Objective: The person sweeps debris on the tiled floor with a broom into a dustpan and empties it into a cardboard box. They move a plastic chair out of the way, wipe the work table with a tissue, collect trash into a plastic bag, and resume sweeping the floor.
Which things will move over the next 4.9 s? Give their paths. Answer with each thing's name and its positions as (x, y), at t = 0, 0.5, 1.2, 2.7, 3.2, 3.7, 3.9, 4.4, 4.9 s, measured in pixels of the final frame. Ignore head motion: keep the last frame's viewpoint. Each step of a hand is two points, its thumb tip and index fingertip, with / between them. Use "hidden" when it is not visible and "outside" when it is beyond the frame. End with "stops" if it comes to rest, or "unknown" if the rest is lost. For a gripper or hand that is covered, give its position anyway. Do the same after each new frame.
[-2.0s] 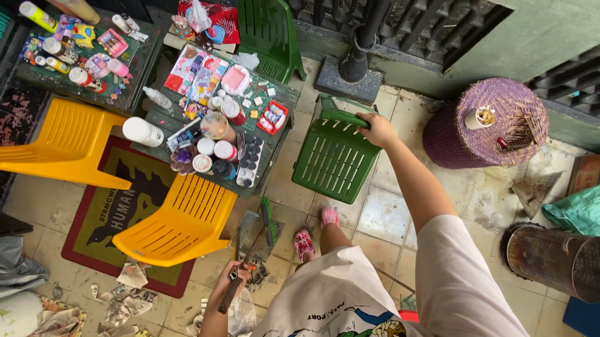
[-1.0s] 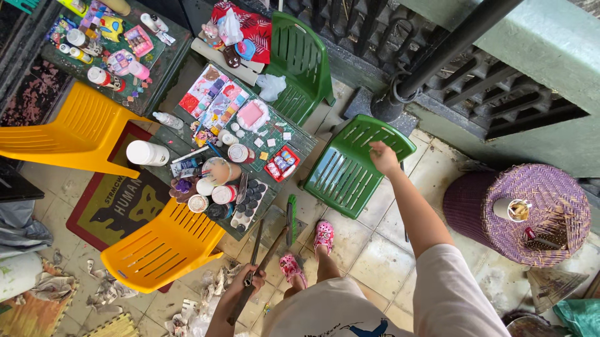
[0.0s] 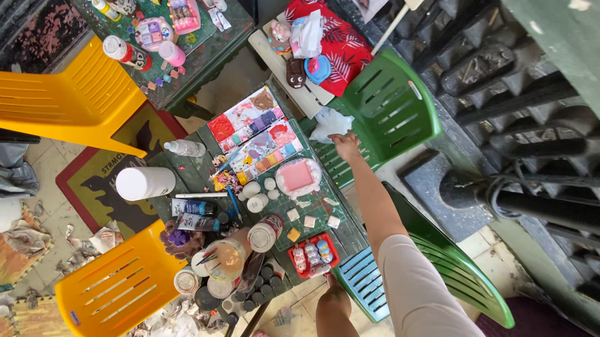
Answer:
broom with green bristles: (259, 327) (252, 327) (262, 323) outside outside (335, 303) stops
long-handled dustpan: hidden hidden (281, 293) (325, 309) (321, 307) (317, 301) (326, 299) stops
white plastic bag: (330, 124) (336, 127) (369, 312) outside outside outside outside outside (185, 304)
right hand: (328, 130)/(320, 129) (341, 124)/(339, 123) (379, 319)/(382, 311) outside outside outside outside outside (237, 322)/(246, 301)

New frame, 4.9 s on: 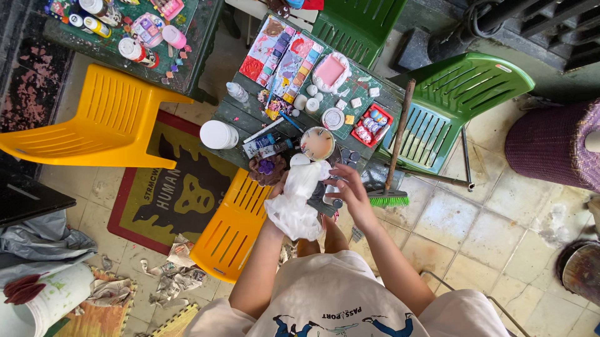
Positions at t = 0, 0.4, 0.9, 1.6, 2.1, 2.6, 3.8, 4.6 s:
white plastic bag: (297, 198) (323, 193) (358, 191) (393, 209) (382, 208) (389, 189) (312, 179) (272, 166)
left hand: (289, 180)/(298, 174) (294, 167)/(318, 167) (329, 168)/(338, 166) (381, 179)/(374, 181) (368, 187)/(363, 174) (354, 188)/(371, 172) (293, 174)/(283, 158) (255, 173)/(242, 145)
right hand: (343, 184)/(340, 170) (361, 181)/(361, 168) (411, 185)/(406, 181) (418, 217)/(426, 212) (405, 226)/(399, 217) (404, 221)/(420, 165) (354, 202)/(338, 188) (273, 114)/(271, 98)

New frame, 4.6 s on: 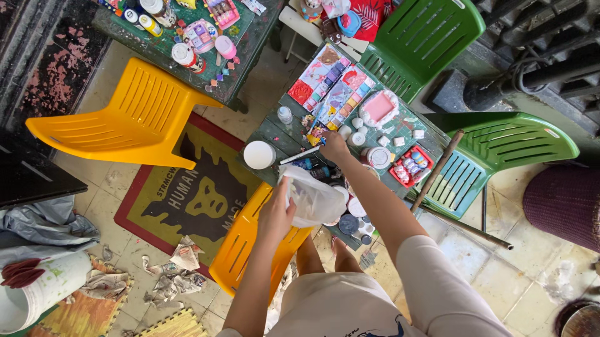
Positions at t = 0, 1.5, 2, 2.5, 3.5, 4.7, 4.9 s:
white plastic bag: (311, 198) (317, 181) (315, 182) (288, 207) (301, 191) (275, 199) (278, 199)
clump of colorful paint scraps: (316, 134) (359, 117) (302, 179) (272, 197) (285, 182) (259, 190) (263, 188)
left hand: (292, 203)/(284, 173) (298, 182)/(289, 153) (300, 184)/(290, 152) (271, 212)/(259, 181) (284, 198)/(273, 166) (258, 213)/(246, 176) (256, 213)/(244, 176)
right hand: (314, 143)/(314, 126) (354, 119)/(357, 112) (326, 188)/(318, 165) (307, 127)/(297, 113) (309, 114)/(313, 102) (304, 136)/(307, 133) (306, 132)/(304, 130)

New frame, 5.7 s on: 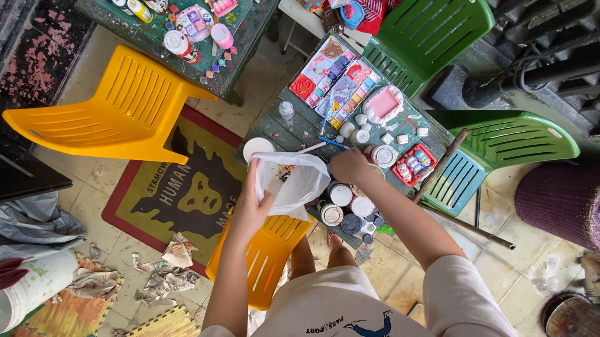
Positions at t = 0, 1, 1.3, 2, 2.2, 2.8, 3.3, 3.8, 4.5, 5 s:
white plastic bag: (291, 183) (301, 186) (316, 187) (289, 197) (290, 197) (299, 188) (308, 184) (313, 188) (318, 189) (319, 186)
plastic cup of murky paint water: (373, 172) (373, 172) (373, 172) (353, 175) (360, 182) (448, 159) (438, 139) (437, 138) (435, 134) (443, 140)
clump of colorful paint scraps: (285, 172) (287, 177) (309, 175) (282, 189) (290, 187) (295, 179) (305, 173) (309, 175) stops
left hand: (269, 193)/(253, 157) (283, 192)/(269, 155) (291, 194)/(279, 155) (271, 207)/(254, 171) (271, 204)/(254, 170) (280, 198)/(264, 160) (289, 192)/(274, 154) (292, 196)/(275, 158) (298, 198)/(282, 162) (298, 194)/(285, 155)
right hand: (333, 168)/(338, 168) (322, 179)/(321, 165) (371, 175)/(377, 147) (339, 190)/(362, 159) (345, 196)/(368, 163) (436, 174)/(468, 142) (424, 154)/(453, 121) (423, 150)/(452, 120) (420, 144)/(455, 114) (364, 217)/(397, 195)

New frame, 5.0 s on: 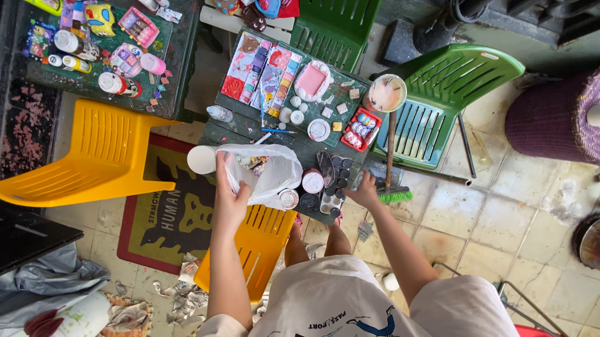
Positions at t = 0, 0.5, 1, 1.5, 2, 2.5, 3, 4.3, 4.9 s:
white plastic bag: (262, 172) (252, 179) (258, 180) (260, 179) (267, 177) (282, 172) (283, 173) (251, 221) (220, 223)
clump of colorful paint scraps: (254, 164) (246, 169) (251, 170) (252, 170) (261, 166) (273, 163) (273, 164) hidden hidden
tray of black-lidded paint pots: (336, 185) (341, 177) (344, 176) (347, 174) (347, 174) (351, 174) (351, 175) (341, 178) (341, 178)
left hand: (245, 185)/(218, 151) (234, 190)/(212, 154) (237, 189)/(217, 152) (240, 188)/(219, 151) (249, 183)/(230, 147) (263, 178)/(247, 139) (265, 179)/(248, 141) (231, 230)/(218, 191) (208, 232)/(186, 206)
right hand: (337, 191)/(365, 161) (325, 178)/(354, 174) (329, 178)/(335, 176) (326, 176)/(327, 177) (327, 177)/(328, 177) (330, 179)/(327, 173) (327, 172)/(328, 169) (279, 242)/(278, 235) (279, 133)/(273, 126)

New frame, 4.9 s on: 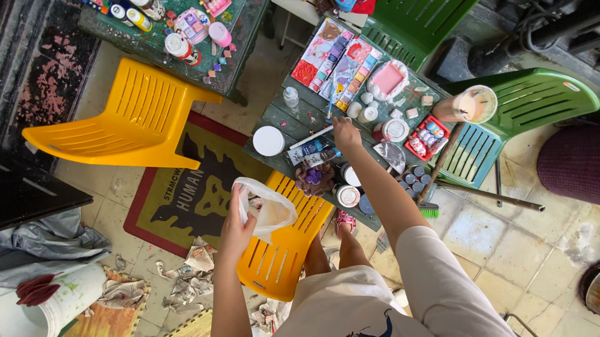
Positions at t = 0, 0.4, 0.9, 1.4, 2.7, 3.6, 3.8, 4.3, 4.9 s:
white plastic bag: (266, 208) (268, 197) (264, 196) (266, 195) (271, 195) (265, 197) (271, 197) (270, 198) (279, 192)
blue paintbrush: (343, 115) (338, 105) (332, 94) (321, 85) stops
white flat paintbrush: (311, 137) (311, 137) (311, 137) (311, 137) (351, 116) (334, 86) stops
left hand: (252, 216)/(235, 184) (251, 210)/(233, 179) (247, 209)/(229, 178) (250, 206)/(232, 176) (254, 205)/(237, 174) (250, 210)/(231, 181) (254, 208)/(235, 179) (255, 209)/(235, 181) (263, 204)/(245, 175)
right hand: (335, 126)/(329, 119) (333, 117)/(334, 114) (324, 100)/(334, 105) (330, 87)/(329, 100) (355, 98)/(362, 102) (335, 91)/(337, 87) (320, 101)/(320, 98) (309, 119)/(309, 114) (300, 146)/(302, 141)

